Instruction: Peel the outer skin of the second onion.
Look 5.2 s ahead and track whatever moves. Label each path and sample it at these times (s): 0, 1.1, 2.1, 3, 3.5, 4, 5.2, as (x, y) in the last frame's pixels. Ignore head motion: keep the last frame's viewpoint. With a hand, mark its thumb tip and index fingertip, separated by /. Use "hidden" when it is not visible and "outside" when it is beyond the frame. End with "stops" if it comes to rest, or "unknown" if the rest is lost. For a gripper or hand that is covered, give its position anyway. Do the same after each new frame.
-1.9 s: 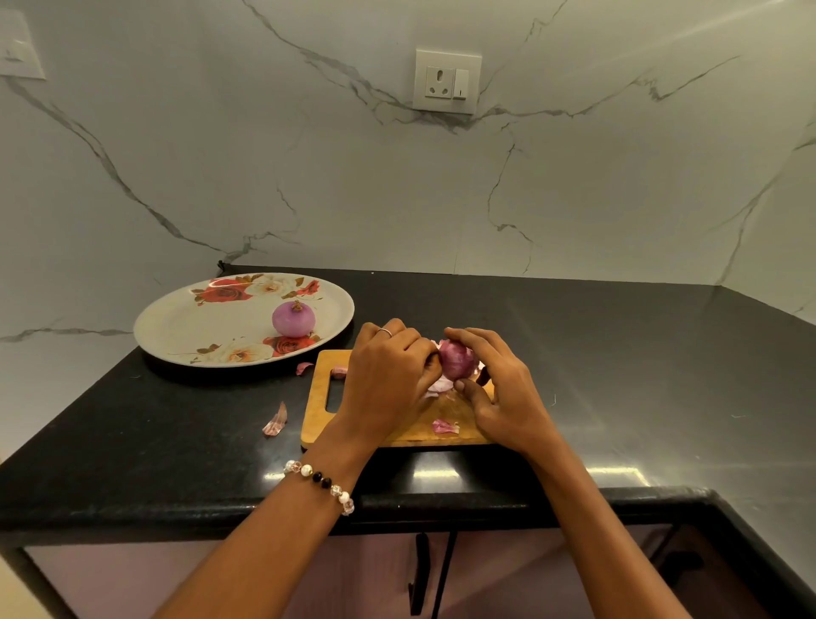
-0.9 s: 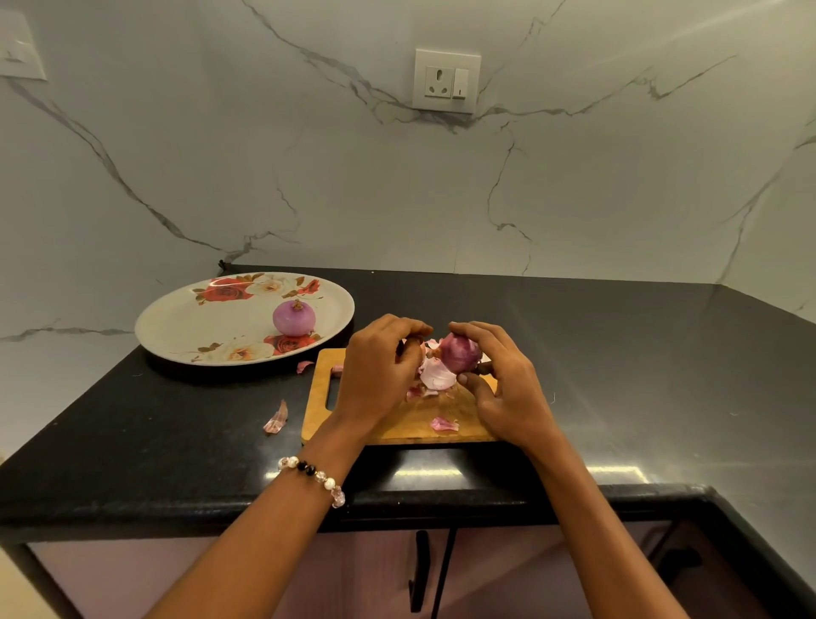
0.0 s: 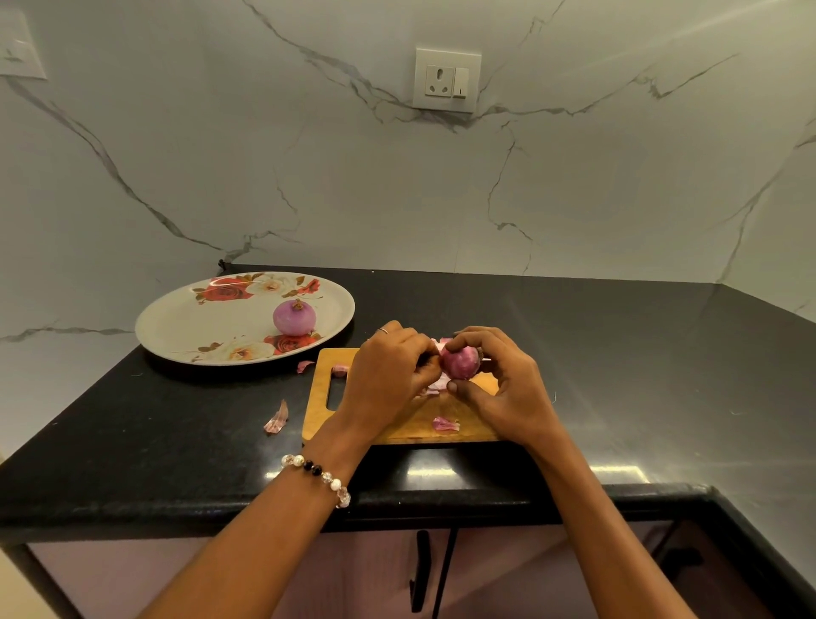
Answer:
red onion: (460, 361) (468, 346) (466, 351) stops
left hand: (438, 359)/(432, 355) (440, 346)/(440, 339) (447, 346)/(441, 336) (449, 349)/(439, 335) (449, 349)/(443, 340) (446, 343)/(440, 330) (447, 342)/(442, 343)
right hand: (447, 383)/(450, 347) (455, 363)/(469, 320) (446, 375)/(466, 335) (447, 373)/(476, 325) (448, 374)/(476, 323) (450, 368)/(475, 310) (448, 372)/(471, 315)

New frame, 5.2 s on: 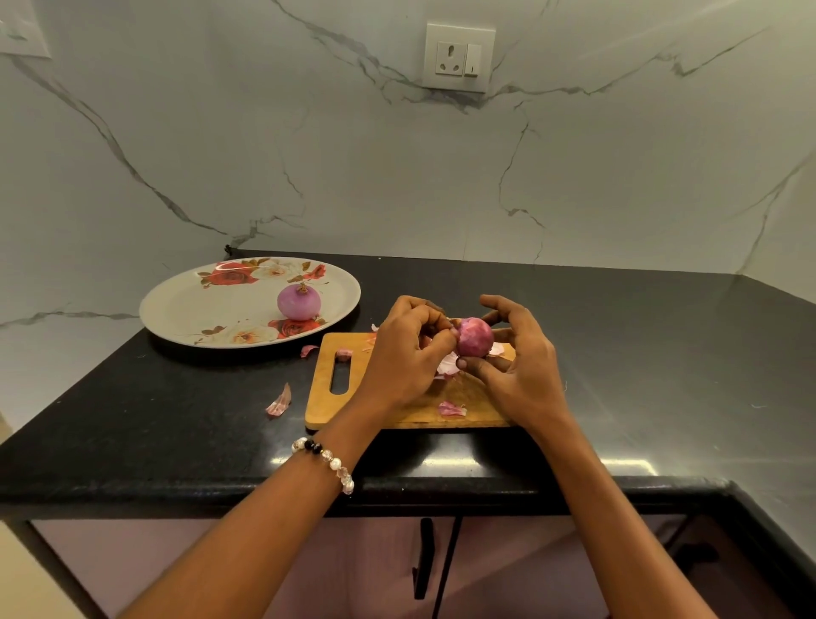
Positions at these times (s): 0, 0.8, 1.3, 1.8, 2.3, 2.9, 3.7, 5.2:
left hand: (454, 327)/(449, 328) (459, 340)/(462, 317) (454, 333)/(449, 322) (457, 340)/(451, 331) (453, 333)/(451, 337) (435, 317)/(447, 310) (446, 330)/(451, 314) (459, 338)/(453, 318)

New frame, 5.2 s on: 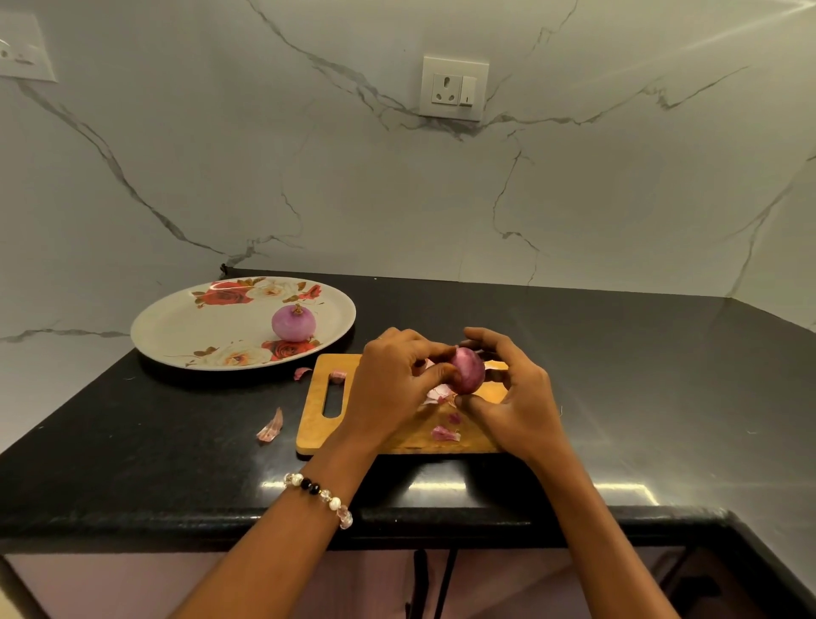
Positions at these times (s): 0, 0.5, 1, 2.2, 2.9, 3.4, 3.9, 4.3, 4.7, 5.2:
red onion: (465, 370) (465, 366) (490, 343) (475, 355) (484, 363) (487, 365) (481, 371) (491, 362) (488, 353) (476, 349)
left hand: (455, 362)/(449, 342) (437, 344)/(433, 341) (433, 343)/(430, 336) (445, 353)/(449, 328) (457, 347)/(451, 332) (462, 357)/(460, 343) (449, 358)/(454, 354) (430, 335)/(428, 333) (434, 347)/(436, 334) (464, 353)/(452, 336)
right hand: (448, 395)/(464, 334) (451, 393)/(473, 328) (478, 360)/(504, 313) (493, 345)/(488, 316) (503, 361)/(484, 323) (508, 355)/(491, 318) (498, 359)/(483, 323) (512, 352)/(495, 319) (513, 343)/(483, 333) (488, 343)/(479, 323)

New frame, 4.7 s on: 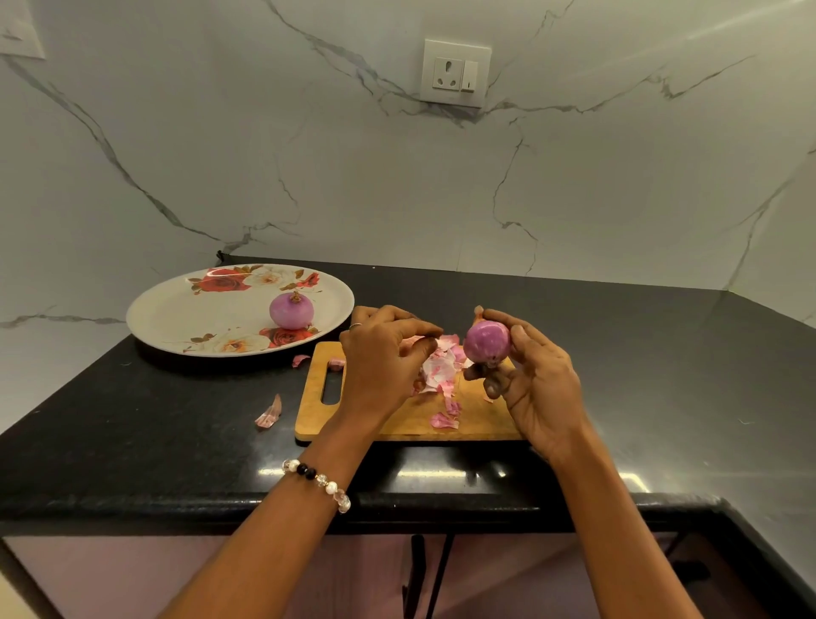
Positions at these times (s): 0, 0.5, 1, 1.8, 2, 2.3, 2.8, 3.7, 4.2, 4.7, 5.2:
red onion: (487, 342) (475, 337) (467, 339) (466, 339) (464, 339) (489, 325) (480, 339) (489, 330) (487, 333) (466, 344) (473, 348)
left hand: (433, 335)/(435, 323) (464, 341)/(451, 324) (436, 333)/(442, 321) (443, 340)/(439, 340) (442, 340)/(435, 344) (424, 322)/(417, 330) (443, 326)/(441, 311) (437, 331)/(436, 327) (461, 335)/(450, 315) (479, 364)/(457, 325) (465, 344)/(459, 329)
right hand: (513, 332)/(482, 322) (487, 331)/(478, 311) (474, 345)/(473, 311) (469, 350)/(480, 305) (467, 350)/(479, 303) (503, 333)/(504, 298) (495, 339)/(489, 303) (510, 330)/(490, 301) (504, 332)/(484, 310) (485, 336)/(474, 316) (491, 341)/(481, 311)

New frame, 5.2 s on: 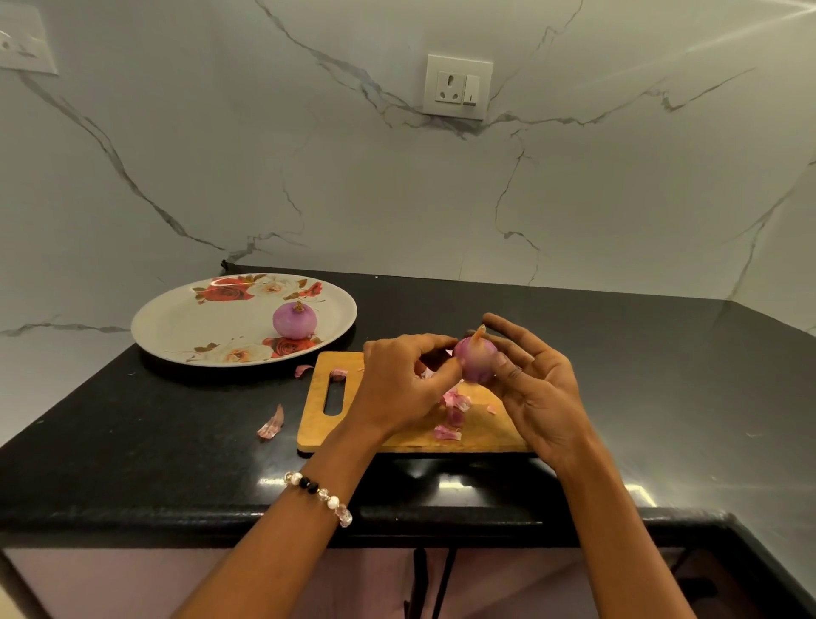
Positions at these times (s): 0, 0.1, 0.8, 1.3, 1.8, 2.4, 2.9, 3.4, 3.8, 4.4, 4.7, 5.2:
left hand: (468, 355)/(462, 340) (467, 358)/(462, 343) (463, 364)/(462, 346) (457, 356)/(451, 342) (449, 360)/(451, 347) (455, 355)/(451, 357) (447, 356)/(449, 342) (471, 356)/(460, 337) (463, 354)/(459, 341) (467, 350)/(457, 340) (461, 356)/(456, 339) (444, 354)/(446, 338)
right hand: (494, 352)/(484, 322) (493, 353)/(483, 320) (476, 369)/(473, 330) (482, 362)/(477, 328) (475, 364)/(473, 328) (483, 356)/(485, 318) (514, 344)/(504, 320) (490, 348)/(484, 327) (484, 352)/(479, 330) (482, 353)/(477, 330) stops

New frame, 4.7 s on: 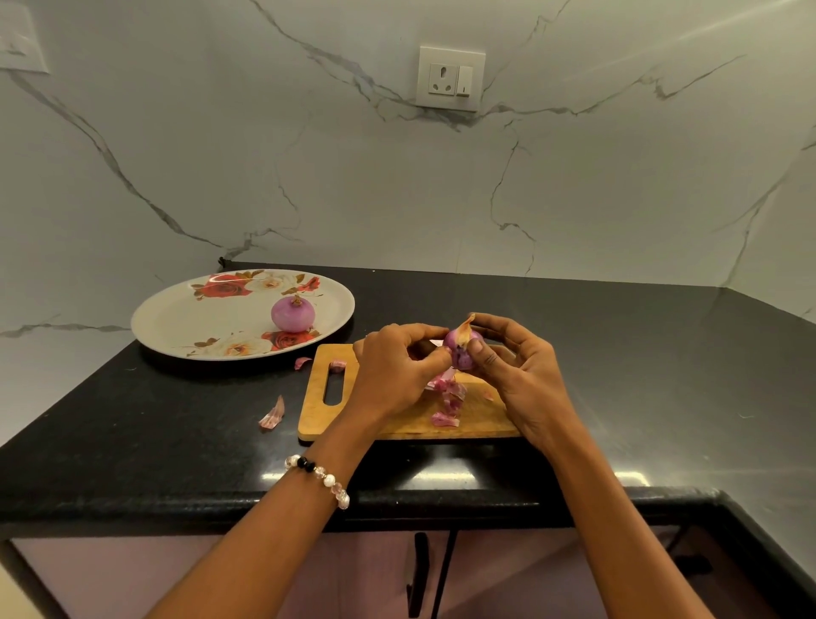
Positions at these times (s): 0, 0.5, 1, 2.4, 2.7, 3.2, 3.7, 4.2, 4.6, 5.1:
red onion: (464, 348) (462, 348) (473, 339) (484, 331) (481, 337) (469, 341) (467, 341) (473, 346) (469, 357) (470, 361)
left hand: (457, 344)/(452, 328) (440, 343)/(443, 327) (465, 348)/(452, 339) (442, 348)/(437, 354) (443, 348)/(445, 333) (462, 338)/(448, 320) (448, 339)/(445, 320) (457, 342)/(452, 325) (465, 349)/(459, 332) (452, 355)/(455, 336)
right hand: (472, 345)/(470, 320) (473, 344)/(469, 320) (482, 336)/(486, 308) (505, 327)/(494, 310) (502, 326)/(488, 318) (485, 329)/(466, 325) (480, 335)/(458, 326) (483, 345)/(483, 303) (484, 356)/(482, 300) (483, 356)/(479, 298)

